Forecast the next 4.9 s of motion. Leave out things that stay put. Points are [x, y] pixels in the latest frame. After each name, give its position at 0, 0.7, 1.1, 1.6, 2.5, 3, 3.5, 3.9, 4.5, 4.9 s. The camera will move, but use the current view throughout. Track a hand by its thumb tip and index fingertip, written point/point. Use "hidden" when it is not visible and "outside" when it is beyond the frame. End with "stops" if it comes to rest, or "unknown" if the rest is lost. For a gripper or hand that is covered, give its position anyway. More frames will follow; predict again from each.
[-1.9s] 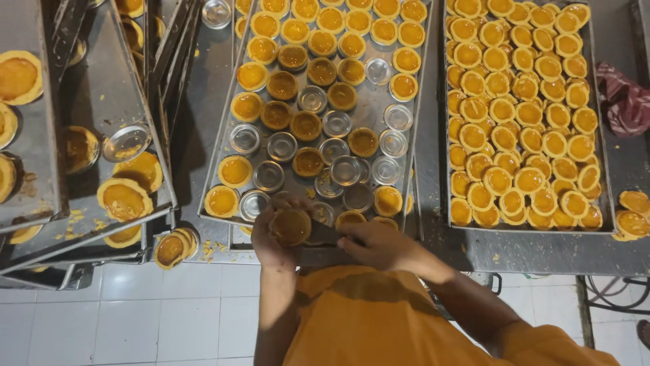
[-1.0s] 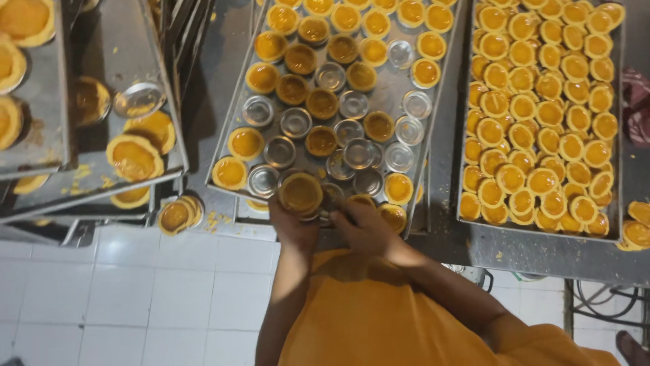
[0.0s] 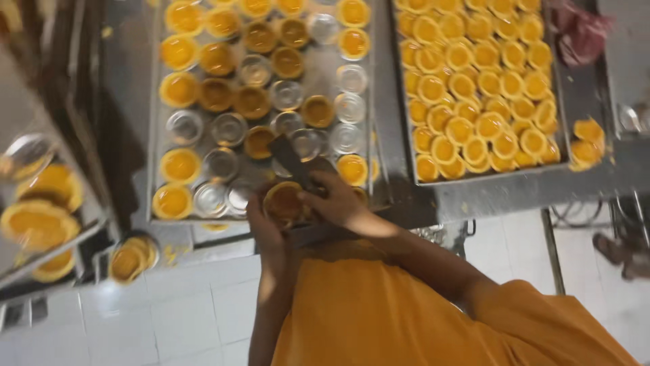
metal spatula with wooden handle: [294, 165] [555, 127] [554, 143] [555, 109] [535, 121] [473, 124] [391, 172] stops
small egg tart: [284, 202] [522, 131] [517, 128] stops
round metal tart tin: [282, 211] [282, 185] [256, 157] hidden hidden hidden hidden hidden hidden hidden
small egg tart stack: [318, 111] [318, 111] [318, 111] [318, 111] [321, 115] [323, 110] [270, 140] [216, 159] [217, 100] [219, 100]
small egg tart stack: [353, 44] [353, 44] [353, 44] [353, 44] [353, 44] [353, 44] [353, 44] [344, 48] [341, 62] [345, 61]
left hand: [253, 190]/[267, 182] [263, 170]/[281, 158] [235, 151]/[254, 137] [309, 58]/[314, 57] [324, 133]/[314, 95] [336, 127]/[316, 99] [292, 153]/[262, 122] [236, 170]/[204, 140] [217, 117]/[211, 80] [220, 117]/[212, 84]
right hand: [295, 194]/[306, 174] [536, 134]/[538, 137] [552, 136]/[552, 126] [543, 128]/[545, 118] [529, 137]/[529, 144] [482, 144]/[479, 137] [387, 118]/[393, 93] [341, 57]/[342, 31] [336, 80]/[337, 49] [337, 70]/[340, 52]

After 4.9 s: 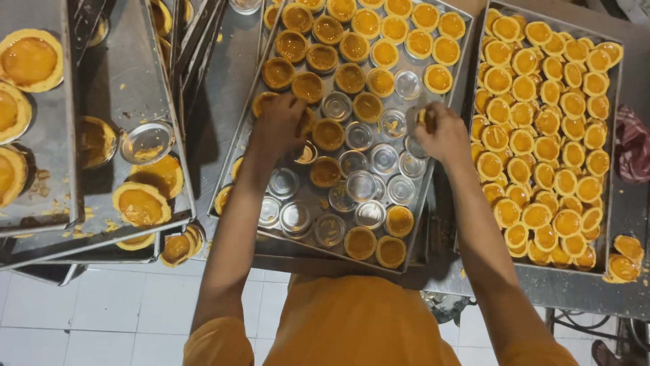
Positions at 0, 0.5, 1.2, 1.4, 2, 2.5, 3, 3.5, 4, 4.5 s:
small egg tart stack: [305, 122] [297, 120] [281, 98] [306, 85] [310, 92] [305, 93] [298, 121] [302, 158] [317, 195] [415, 201]
small egg tart stack: [427, 119] [424, 89] [382, 51] [389, 41] [318, 49] [318, 55] [344, 64] [398, 174] [453, 218] [513, 241]
left hand: [300, 136]/[304, 107] [311, 141]/[298, 101] [296, 109]/[282, 80] [307, 105]/[305, 69] [307, 112]/[310, 79] [317, 109]/[311, 73] [297, 116]/[288, 99] [324, 163]/[305, 134] [333, 205]/[311, 171] [431, 212]/[417, 191]
right hand: [418, 126]/[425, 110] [407, 106]/[424, 76] [372, 58]/[386, 32] [383, 43]/[396, 27] [325, 69]/[305, 40] [314, 71]/[306, 45] [347, 48]/[339, 43] [402, 164]/[395, 149] [463, 212]/[453, 193] [535, 230]/[513, 227]

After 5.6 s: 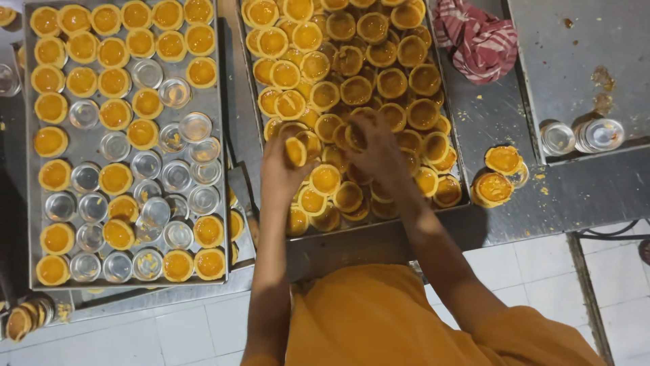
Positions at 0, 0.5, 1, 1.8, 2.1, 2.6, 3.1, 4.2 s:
small egg tart stack: [298, 150] [323, 151] [410, 50] hidden hidden hidden hidden hidden
small egg tart stack: [354, 135] [406, 125] [441, 183] hidden hidden hidden hidden hidden
small egg tart stack: hidden hidden hidden hidden [155, 51] [145, 61] [143, 48] [88, 259]
round metal tart tin: hidden hidden hidden hidden hidden hidden [148, 47] [83, 266]
left hand: [318, 165]/[294, 132] [348, 167]/[324, 128] [418, 111]/[409, 51] [196, 269]/[189, 262] [138, 311]/[135, 302] [53, 321]/[51, 314] [42, 291]/[34, 278] [88, 289]/[56, 255]
right hand: [349, 150]/[350, 119] [384, 138]/[398, 104] [425, 178]/[451, 151] [239, 118]/[236, 85] [166, 64]/[144, 40] [156, 78]/[131, 46] [140, 65]/[137, 46] [97, 271]/[103, 233]

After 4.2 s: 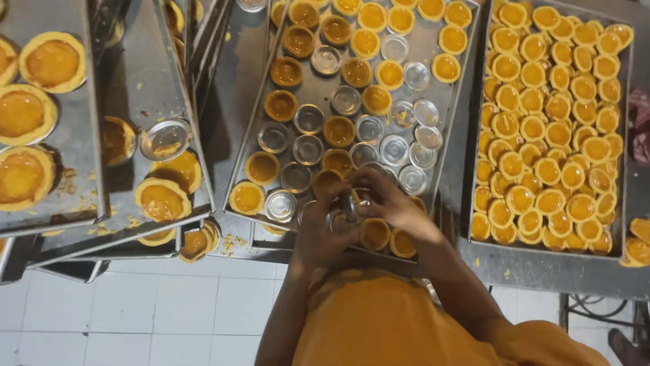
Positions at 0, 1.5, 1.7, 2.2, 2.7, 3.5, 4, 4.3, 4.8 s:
small egg tart stack: [355, 201] [353, 199] [380, 147] [358, 37] [356, 39] [390, 31] [328, 25] [330, 28] [296, 41]
round metal tart tin: [348, 206] [336, 202] [309, 205] [303, 167] [306, 150] stops
left hand: [360, 231]/[350, 189] [343, 206]/[334, 186] [293, 196]/[302, 189] [298, 160]/[296, 151] [307, 158]/[289, 136] [308, 173]/[294, 148] [308, 188]/[299, 168] [296, 193]/[284, 171] [293, 191]/[280, 167]
right hand: [356, 216]/[349, 180] [359, 193]/[353, 173] [390, 135]/[376, 116] [350, 49]/[357, 24] [346, 57]/[365, 22] [377, 44]/[384, 21] [325, 34]/[331, 11] [324, 30]/[336, 12] [303, 53]/[277, 28]

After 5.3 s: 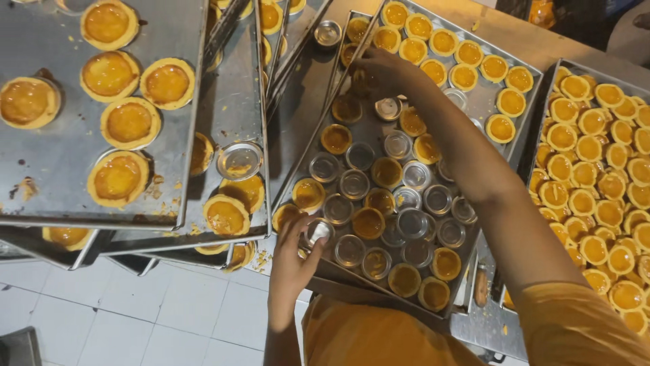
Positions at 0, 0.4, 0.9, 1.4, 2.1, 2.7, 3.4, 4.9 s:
small egg tart stack: [361, 79] [373, 86] [379, 77] [475, 172] outside outside [616, 227] hidden
small egg tart stack: hidden hidden hidden hidden [457, 164] [457, 164] [457, 164] [424, 155]
left hand: [321, 239]/[314, 217] [330, 241]/[323, 218] [320, 257]/[314, 236] [349, 259]/[351, 237] [503, 302]/[506, 292] [493, 296]/[493, 288] [480, 292]/[482, 284] [350, 274]/[353, 268]
right hand: [368, 99]/[350, 71] [368, 107]/[365, 74] [374, 82]/[371, 66] [498, 160]/[481, 150] outside [644, 254]/outside [597, 236]/[622, 213] [414, 164]/[424, 140]

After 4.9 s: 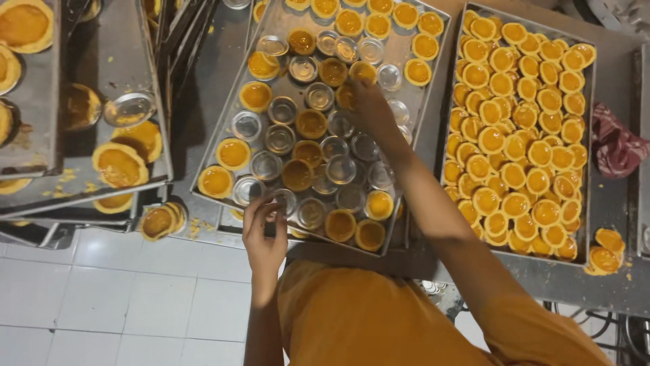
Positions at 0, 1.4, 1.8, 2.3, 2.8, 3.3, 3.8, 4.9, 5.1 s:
small egg tart stack: [347, 97] [287, 121] [316, 102] [354, 69] [361, 81] [357, 87] [358, 87] [283, 61] [275, 58]
small egg tart: [215, 182] [219, 182] [224, 180] [221, 177] [218, 175] [241, 151] stops
round metal tart tin: [272, 46] [272, 46] [272, 46] [272, 46] [272, 46] [272, 46] [272, 46] [272, 46] [278, 24]
left hand: [279, 213]/[280, 206] [230, 192]/[213, 163] [227, 195]/[219, 160] [226, 188]/[210, 163] [220, 187]/[208, 171] [243, 167]/[240, 132] [243, 169]/[240, 137] [245, 170]/[236, 139] [246, 168]/[234, 138]
right hand: [341, 108]/[347, 83] [279, 124]/[280, 98] [305, 104]/[313, 86] [348, 78]/[354, 52] [358, 93]/[366, 68] [351, 102]/[361, 76] [354, 103]/[365, 75] [285, 75]/[279, 51] [274, 61]/[271, 34]

